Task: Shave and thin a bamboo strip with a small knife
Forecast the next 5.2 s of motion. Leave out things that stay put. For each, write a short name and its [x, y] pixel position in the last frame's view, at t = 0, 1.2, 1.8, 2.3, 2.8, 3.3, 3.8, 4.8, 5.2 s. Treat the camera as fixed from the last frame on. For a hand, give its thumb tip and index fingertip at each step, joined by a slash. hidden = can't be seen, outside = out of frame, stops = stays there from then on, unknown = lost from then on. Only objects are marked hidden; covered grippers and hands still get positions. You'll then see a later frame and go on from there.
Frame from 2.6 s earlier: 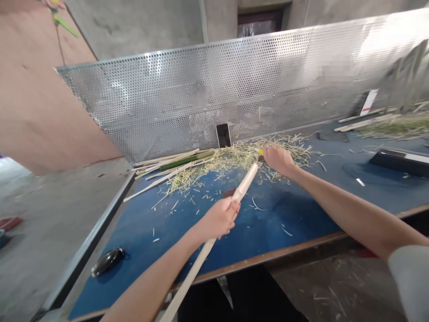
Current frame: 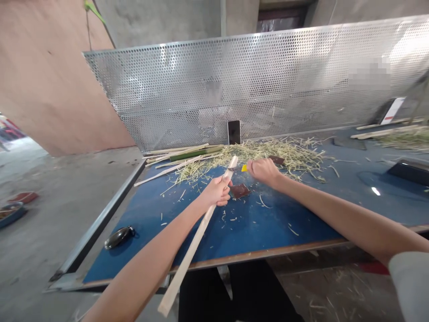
long pale bamboo strip: [203, 226] [211, 201] [209, 198] [211, 203] [210, 207] [210, 212] [210, 213] [208, 216] [209, 221]
small yellow-handled knife: [245, 167] [251, 158] [249, 163] [249, 164] [248, 165] [246, 168] [245, 170] [243, 174] [242, 177]
left hand: [232, 174]/[230, 184] [222, 154]/[220, 165] [206, 156]/[217, 159] [209, 158]/[222, 162] [216, 166]/[220, 160] [217, 163]/[222, 164] [219, 163]/[221, 163] [216, 161]/[218, 160] [219, 163]/[223, 162]
right hand: [249, 161]/[253, 169] [257, 155]/[259, 164] [254, 158]/[256, 168] [254, 161]/[255, 168] [253, 162]/[253, 168] [249, 163]/[253, 174] [247, 164]/[252, 175] [244, 168]/[251, 178] [244, 170]/[250, 179]

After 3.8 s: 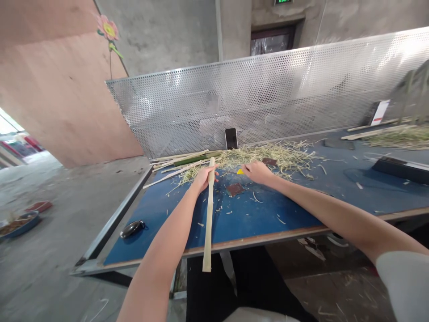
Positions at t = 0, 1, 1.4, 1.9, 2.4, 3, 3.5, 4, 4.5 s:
long pale bamboo strip: [210, 211] [209, 214] [210, 218] [210, 219] [210, 220] [210, 222] [208, 221] stops
small yellow-handled knife: [241, 172] [239, 175] [238, 177] [239, 179] [239, 180] [229, 183] [226, 189] [227, 186] [228, 179]
right hand: [242, 166]/[248, 176] [240, 169]/[247, 179] [239, 172]/[245, 180] [239, 173]/[245, 180] [239, 174]/[245, 181] [230, 180]/[233, 184] [229, 185]/[230, 186] [230, 181]/[230, 181] [233, 178]/[230, 177]

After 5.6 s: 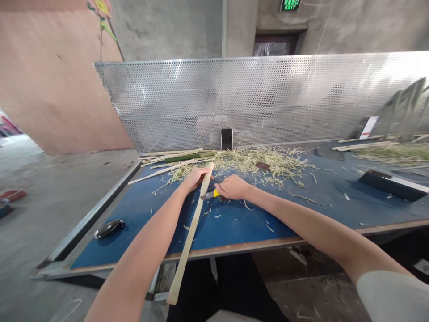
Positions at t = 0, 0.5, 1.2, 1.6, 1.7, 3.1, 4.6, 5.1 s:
small yellow-handled knife: [216, 192] [218, 183] [218, 184] [216, 187] [217, 190] [217, 187] [220, 178] [220, 177]
left hand: [212, 170]/[215, 171] [212, 170]/[214, 172] [212, 171]/[214, 172] [211, 170]/[214, 171] [211, 171]/[215, 171] [210, 170]/[215, 172] [208, 156]/[205, 168] [208, 157]/[208, 167]
right hand: [216, 185]/[223, 189] [219, 181]/[222, 183] [220, 181]/[221, 181] [217, 182]/[222, 185] [217, 183]/[224, 187] [218, 181]/[223, 184] [224, 170]/[228, 178] [223, 169]/[228, 176]

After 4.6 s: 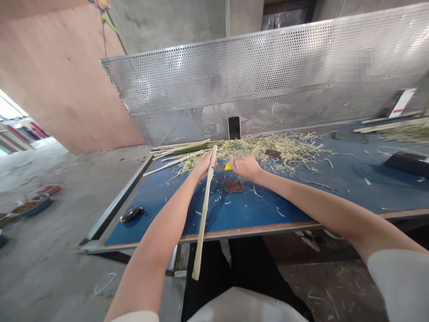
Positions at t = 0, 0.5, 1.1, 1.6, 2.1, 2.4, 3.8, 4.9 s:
long pale bamboo strip: [205, 208] [205, 207] [194, 208] [197, 209] [198, 209] [198, 209] [202, 208] [216, 189]
small yellow-handled knife: [228, 166] [228, 166] [241, 151] [235, 156] [233, 158] [235, 157] hidden [245, 165]
left hand: [215, 145]/[213, 157] [215, 146]/[216, 156] [215, 150]/[212, 160] [217, 156]/[215, 162] [222, 164]/[220, 163] [222, 161]/[219, 162] [226, 169]/[228, 163] [232, 166]/[233, 165]
right hand: [231, 159]/[236, 167] [231, 157]/[236, 165] [245, 149]/[247, 155] [238, 151]/[240, 160] [231, 160]/[234, 158] [232, 160]/[236, 158] [228, 169]/[217, 162] [249, 155]/[238, 155]

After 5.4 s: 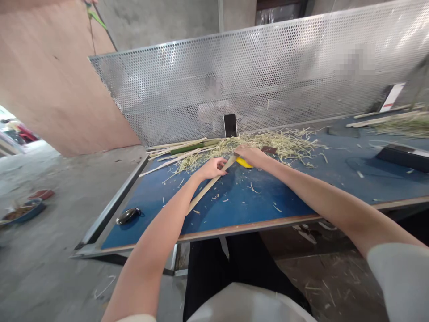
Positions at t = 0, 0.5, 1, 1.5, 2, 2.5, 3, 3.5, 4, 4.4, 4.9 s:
long pale bamboo strip: [212, 182] [203, 174] [203, 159] [203, 171] stops
left hand: [227, 174]/[230, 164] [208, 169]/[210, 166] [208, 159]/[208, 150] [216, 163]/[212, 168] stops
right hand: [244, 156]/[233, 155] [239, 154]/[228, 148] [236, 150]/[225, 142] [232, 158]/[220, 152] [227, 166]/[217, 159] [224, 167]/[217, 157] [225, 162]/[224, 154] [227, 160]/[230, 149] [226, 163]/[221, 152] [227, 162]/[222, 154] [229, 162]/[224, 155]

